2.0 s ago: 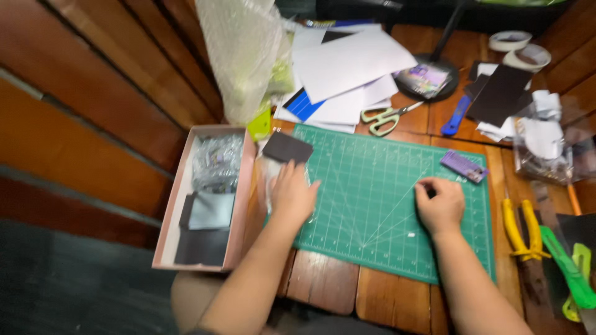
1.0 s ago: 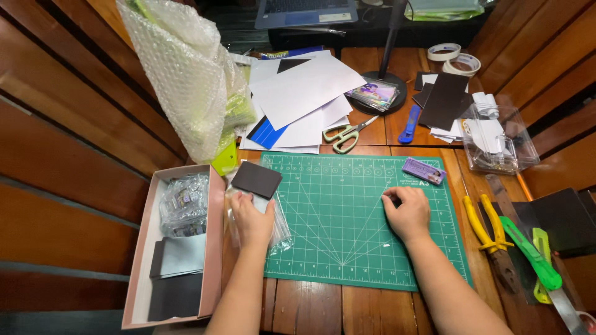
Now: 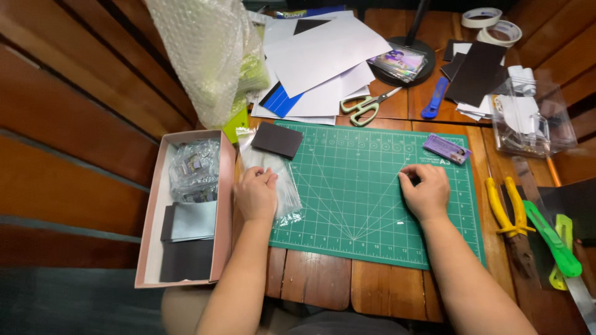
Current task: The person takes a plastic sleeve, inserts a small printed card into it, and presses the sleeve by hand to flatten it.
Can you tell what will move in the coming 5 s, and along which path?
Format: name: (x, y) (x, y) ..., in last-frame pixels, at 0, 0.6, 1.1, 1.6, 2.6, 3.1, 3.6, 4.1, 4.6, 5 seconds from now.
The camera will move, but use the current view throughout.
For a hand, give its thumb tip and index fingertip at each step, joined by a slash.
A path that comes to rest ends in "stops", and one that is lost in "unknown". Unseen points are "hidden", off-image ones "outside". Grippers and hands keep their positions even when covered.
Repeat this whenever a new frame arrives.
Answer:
clear plastic sleeve: hidden (261, 152) (320, 141) (363, 164) (371, 176) (361, 167) (382, 170) (366, 160) stops
left hand: (276, 176)/(271, 170) (256, 146)/(255, 150) (302, 138)/(305, 142) (347, 165)/(327, 141) (331, 148)/(328, 144) (319, 136)/(317, 143) (385, 180)/(392, 158) (360, 140)/(356, 133) (342, 153)/(339, 146) (334, 146)/(338, 149)
right hand: (401, 175)/(403, 171) (402, 175)/(403, 173) (370, 175)/(372, 161) (372, 167)/(366, 162) (395, 174)/(399, 159) (397, 165)/(401, 147) (381, 160)/(387, 144) (371, 196)/(372, 185) (396, 175)/(397, 173) (403, 177)/(403, 173)

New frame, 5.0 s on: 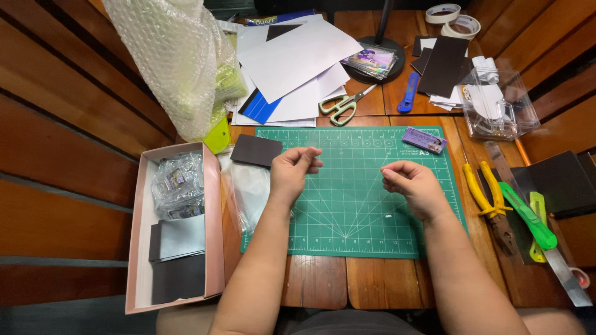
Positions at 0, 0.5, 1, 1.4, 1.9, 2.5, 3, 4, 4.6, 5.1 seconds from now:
left hand: (315, 149)/(319, 151) (321, 170)/(321, 160) (320, 161)/(317, 153) (314, 151)/(306, 154) (314, 152)/(310, 150) (318, 154)/(316, 154) (319, 158)/(310, 152) (299, 150)/(302, 143) (361, 183)/(359, 166) (364, 182)/(363, 164)
right hand: (384, 172)/(384, 169) (394, 170)/(393, 164) (392, 168)/(394, 160) (389, 165)/(391, 160) (391, 164)/(392, 160) (388, 167)/(389, 163) (390, 168)/(390, 163) (383, 163)/(397, 145) (392, 161)/(397, 150) (392, 169)/(391, 158)

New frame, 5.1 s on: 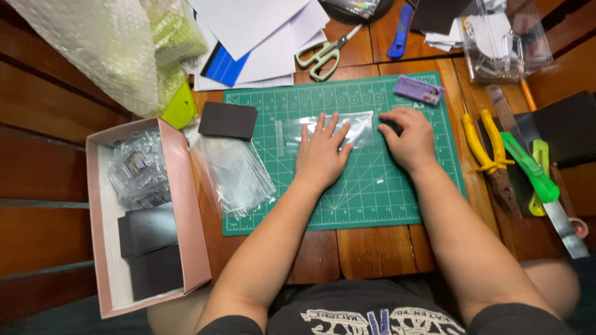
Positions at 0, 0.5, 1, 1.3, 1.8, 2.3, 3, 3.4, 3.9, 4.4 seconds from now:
right hand: (382, 127)/(381, 115) (361, 123)/(370, 113) (357, 120)/(370, 105) (360, 129)/(363, 124) (368, 130)/(386, 116) (376, 129)/(393, 118) (379, 129)/(378, 119) (383, 128)/(379, 118) (381, 131)/(380, 119) (379, 134)/(378, 120)

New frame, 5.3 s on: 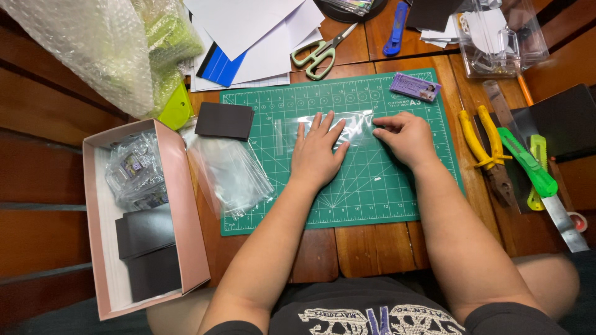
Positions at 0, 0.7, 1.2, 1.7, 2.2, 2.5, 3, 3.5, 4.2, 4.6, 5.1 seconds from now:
right hand: (376, 133)/(375, 119) (377, 130)/(375, 118) (356, 132)/(353, 129) stops

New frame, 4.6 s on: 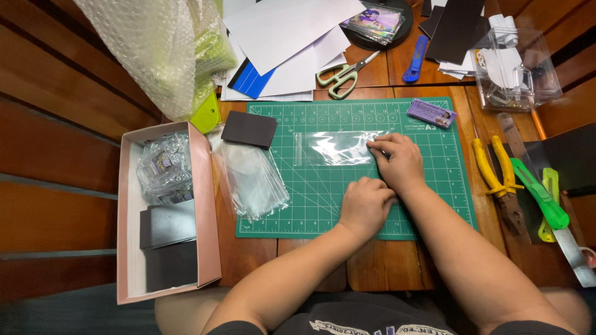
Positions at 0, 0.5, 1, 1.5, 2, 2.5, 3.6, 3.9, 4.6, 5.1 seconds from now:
left hand: (395, 200)/(391, 198) (390, 192)/(384, 195) (296, 176)/(292, 198) (398, 218)/(394, 194) (396, 208)/(395, 196) (402, 258)/(393, 259) (396, 216)/(392, 203) (396, 212)/(394, 198) (395, 210)/(390, 197) (393, 210)/(387, 206)

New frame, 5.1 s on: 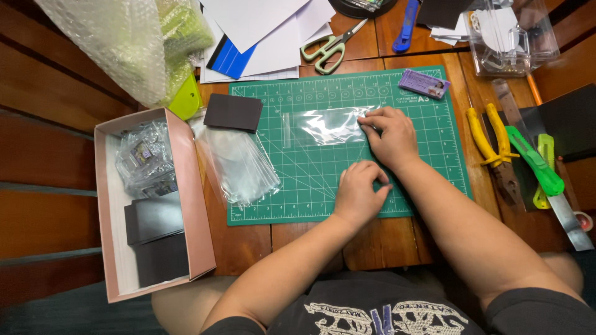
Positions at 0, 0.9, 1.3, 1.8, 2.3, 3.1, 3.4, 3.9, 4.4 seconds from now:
left hand: (387, 188)/(382, 185) (378, 238)/(390, 236) (370, 209)/(371, 206) (351, 190)/(351, 181) (321, 170)/(319, 166) (346, 149)/(336, 141) (348, 152)/(338, 142) (360, 158)/(352, 141) (354, 161)/(350, 141)
right hand: (363, 127)/(361, 124) (363, 126)/(359, 120) (363, 127)/(360, 124) (364, 127)/(362, 120) (367, 120)/(366, 111) (351, 150)/(352, 145) (352, 145)/(354, 141) (358, 143)/(359, 138) (398, 117)/(396, 120)

